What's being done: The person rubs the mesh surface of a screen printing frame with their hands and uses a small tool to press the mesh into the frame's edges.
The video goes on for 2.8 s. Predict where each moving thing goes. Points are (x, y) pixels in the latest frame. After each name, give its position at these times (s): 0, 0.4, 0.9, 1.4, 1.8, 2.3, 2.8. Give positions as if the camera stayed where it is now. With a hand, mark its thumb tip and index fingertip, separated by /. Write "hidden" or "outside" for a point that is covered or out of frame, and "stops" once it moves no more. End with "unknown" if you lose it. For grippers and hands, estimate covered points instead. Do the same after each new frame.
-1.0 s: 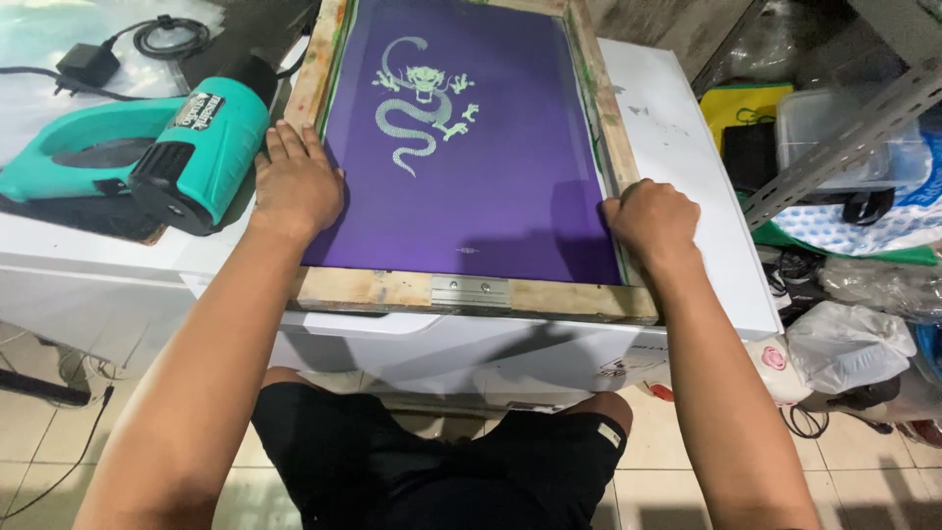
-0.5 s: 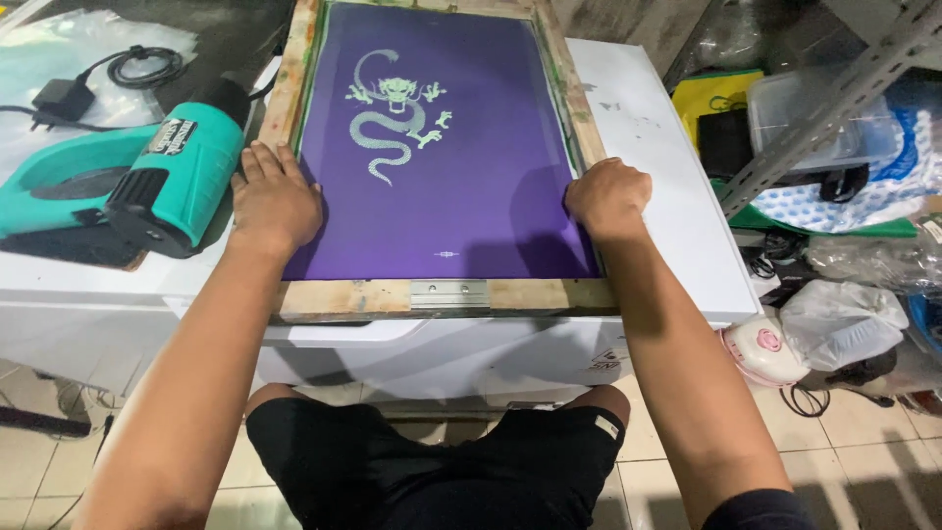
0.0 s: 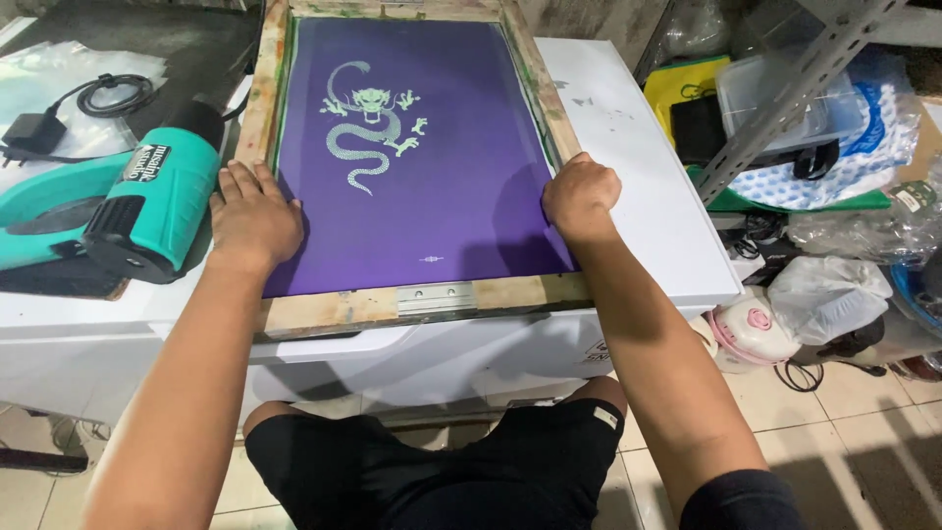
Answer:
small pressing tool: (546, 215) (544, 216) hidden hidden hidden (455, 264) (477, 254)
left hand: (292, 200)/(255, 168) (290, 200)/(254, 168) (299, 205)/(259, 170) (457, 305)/(441, 268) (447, 292)/(439, 266) (438, 280)/(446, 259) (469, 257)/(477, 251)
right hand: (562, 185)/(588, 177) (567, 181)/(588, 178) (597, 175)/(612, 181) (466, 263)/(478, 267) (457, 251)/(470, 273) (453, 253)/(477, 291) (486, 254)/(482, 254)

